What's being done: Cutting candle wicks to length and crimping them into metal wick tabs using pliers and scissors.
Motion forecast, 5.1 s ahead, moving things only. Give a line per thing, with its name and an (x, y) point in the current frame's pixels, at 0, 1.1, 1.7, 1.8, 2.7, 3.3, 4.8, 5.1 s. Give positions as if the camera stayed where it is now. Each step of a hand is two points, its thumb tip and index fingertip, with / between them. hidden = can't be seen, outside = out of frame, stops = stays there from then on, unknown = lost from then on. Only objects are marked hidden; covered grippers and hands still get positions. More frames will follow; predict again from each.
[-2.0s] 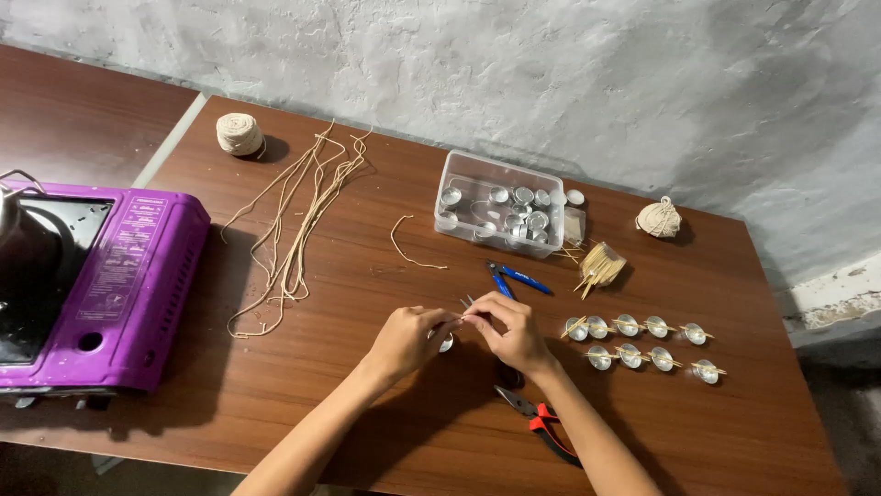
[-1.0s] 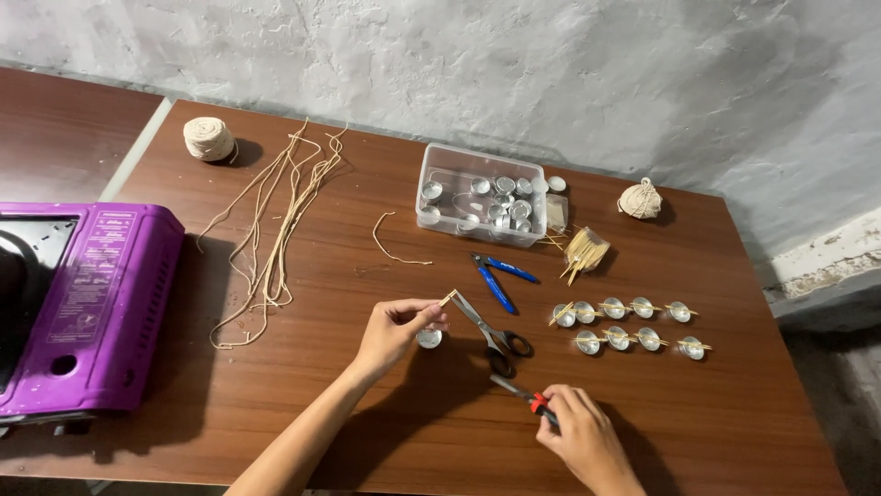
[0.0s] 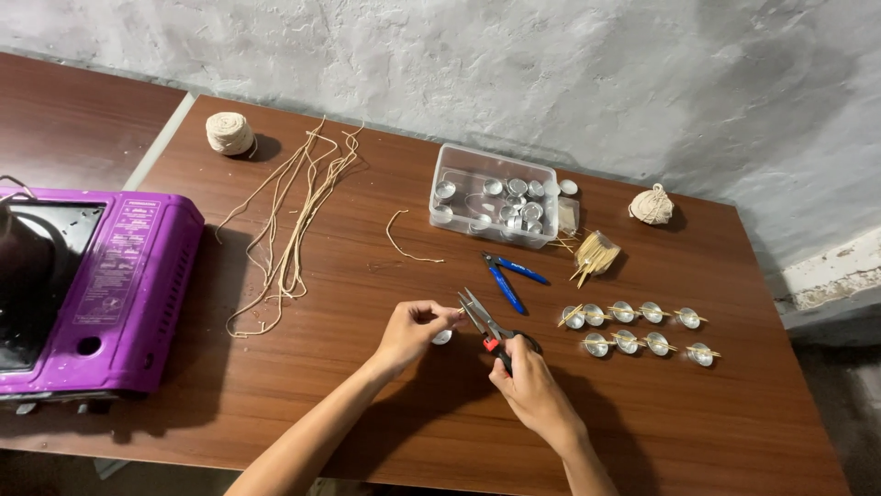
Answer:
left hand: (459, 314)/(459, 325) (456, 312)/(455, 324) (455, 306)/(462, 322) (458, 312)/(462, 321) (461, 312)/(464, 306) stops
right hand: (497, 363)/(497, 353) (485, 352)/(490, 353) stops

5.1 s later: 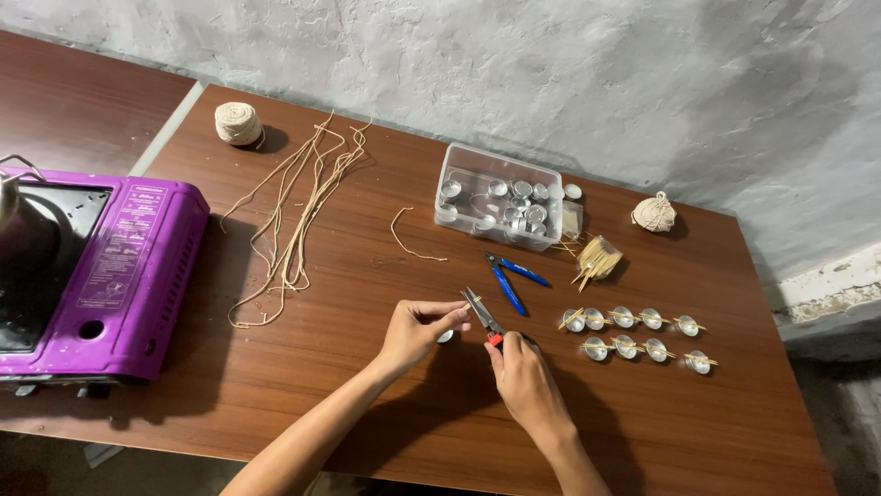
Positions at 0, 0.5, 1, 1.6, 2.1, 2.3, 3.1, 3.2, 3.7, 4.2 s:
red and black pliers: (494, 338) (498, 340) (506, 337) (577, 396) stops
blue flush cutters: (509, 273) (509, 273) (509, 273) (509, 273) (509, 273) (509, 273) (516, 278) (512, 283) (480, 310) (480, 309)
left hand: (466, 312)/(471, 305) (466, 313)/(470, 306) (466, 314)/(470, 304) (455, 301)/(456, 290) (455, 300)/(456, 296) (459, 300)/(455, 293) (454, 297)/(452, 291) stops
right hand: (487, 350)/(501, 358) (488, 349)/(498, 354) (499, 346)/(508, 333) (560, 405)/(582, 417) (547, 379)/(567, 373) (513, 319)/(534, 289) (514, 297)/(518, 280) (515, 299)/(507, 291) (476, 328)/(480, 301) (475, 330)/(484, 295)

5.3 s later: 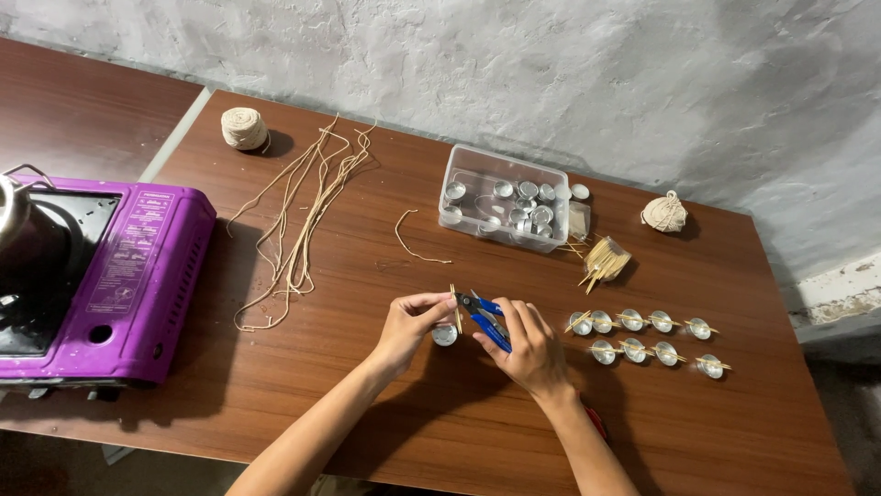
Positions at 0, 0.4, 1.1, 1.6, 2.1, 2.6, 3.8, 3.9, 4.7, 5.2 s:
blue flush cutters: (486, 314) (487, 315) (486, 315) (513, 285) (500, 279) stops
left hand: (458, 301)/(456, 293) (458, 302)/(457, 294) (463, 306)/(462, 298) (453, 299)/(450, 287) (455, 302)/(452, 286) (458, 301)/(460, 293) (458, 313)/(457, 317) (458, 315)/(455, 316) (461, 317)/(459, 316) (461, 311)/(453, 292)
right hand: (474, 334)/(495, 303) (476, 328)/(498, 300) (477, 329)/(500, 302) (506, 300)/(529, 276) (492, 294)/(511, 269) (463, 307)/(459, 294) (467, 313)/(465, 313) (467, 313)/(465, 314) (473, 316)/(469, 313) (466, 313)/(460, 311)

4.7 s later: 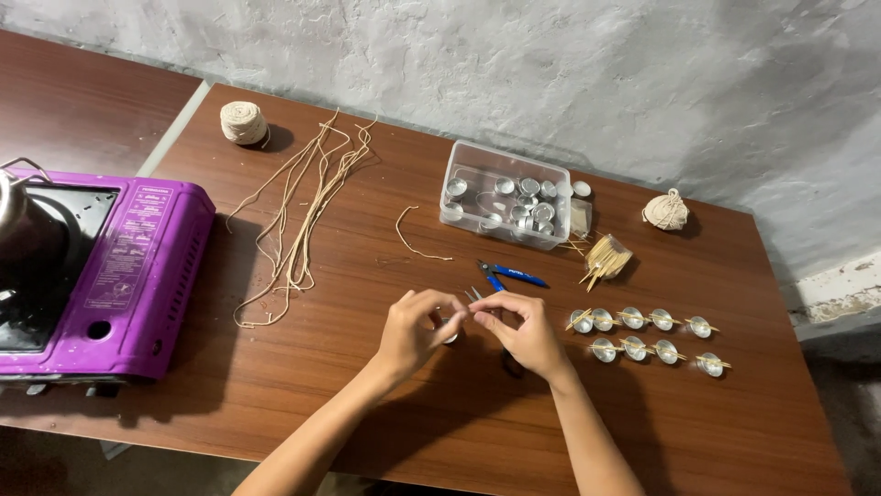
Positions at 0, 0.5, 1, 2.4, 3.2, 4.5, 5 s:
wooden stick holder with wick: (467, 310) (463, 308) (462, 307) (448, 278) (449, 285) (453, 294) (453, 292)
left hand: (462, 314)/(460, 313) (462, 308)/(453, 289) (458, 308)/(455, 291) (429, 278)/(422, 267) (440, 284)/(430, 279) (446, 292)/(437, 284) (447, 294)/(435, 285)
right hand: (474, 313)/(470, 310) (467, 310)/(461, 308) (466, 310)/(461, 307) (463, 282)/(463, 278) (455, 290)/(454, 285) (462, 294)/(456, 292) (461, 293)/(457, 293)

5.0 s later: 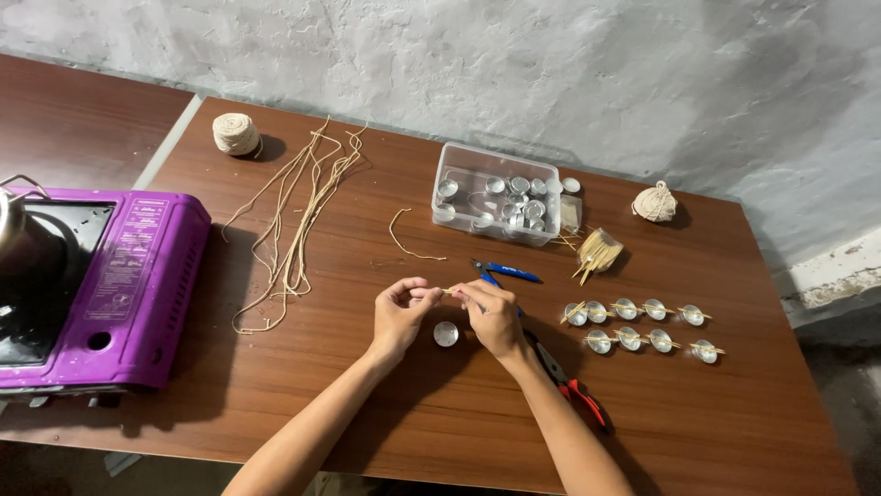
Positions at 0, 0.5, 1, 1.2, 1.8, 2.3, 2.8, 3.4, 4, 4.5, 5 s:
red and black pliers: (569, 387) (569, 387) (569, 387) (569, 387) (569, 387) (569, 387) (569, 387) (569, 387) (560, 388) (554, 389) (523, 366)
wooden stick holder with wick: (446, 291) (449, 294) (450, 296) (451, 297) (448, 322) (443, 332) stops
left hand: (440, 292)/(428, 284) (443, 296)/(430, 289) (444, 297)/(432, 290) (444, 299)/(432, 292) (435, 325)/(431, 315) (430, 338)/(429, 330) (428, 339)/(426, 332) (429, 340)/(425, 332) (425, 353)/(411, 334) stops
right hand: (453, 290)/(449, 290) (457, 294)/(453, 294) (461, 297)/(457, 299) (462, 298)/(458, 300) (461, 324)/(456, 316) (457, 334)/(452, 332) (457, 336)/(451, 334) (459, 337)/(453, 332) (479, 358)/(482, 331) (539, 404)/(560, 380) (505, 382)/(535, 357)

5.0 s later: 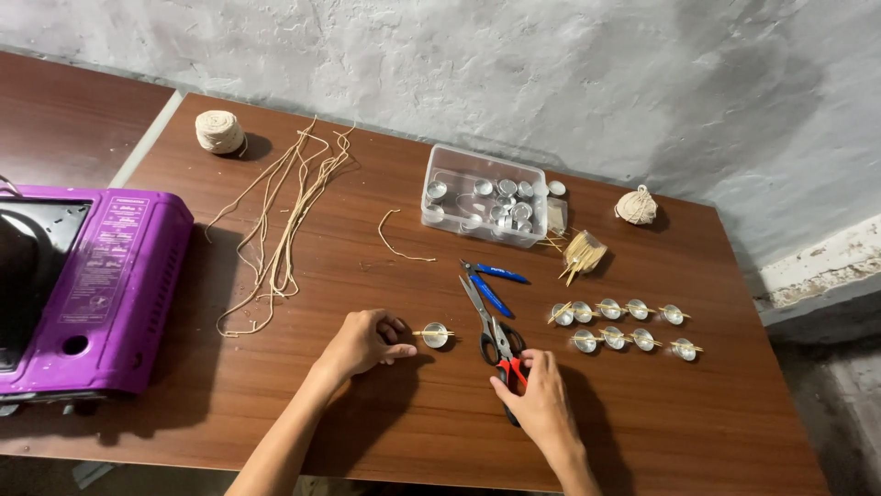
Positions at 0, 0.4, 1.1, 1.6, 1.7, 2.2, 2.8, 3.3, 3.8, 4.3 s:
red and black pliers: (511, 365) (493, 362) (476, 359) stops
black-handled scissors: (486, 320) (473, 314) (457, 306) stops
wooden stick holder with wick: (434, 333) (434, 333) (434, 333) (430, 330) (440, 327) (543, 333) (545, 344) (553, 341) (557, 338) (559, 336)
metal tealight cup: (435, 335) (435, 335) (435, 335) (431, 332) (441, 329) (544, 334) (545, 345) (554, 341) stops
right hand: (494, 381)/(523, 357) (475, 369)/(503, 341) (439, 359)/(438, 317) (434, 352)/(435, 324) (443, 349)/(445, 321) (543, 357)/(546, 327) (543, 365)/(542, 335) (551, 360)/(548, 334) (552, 356)/(551, 333) (554, 348)/(556, 324)

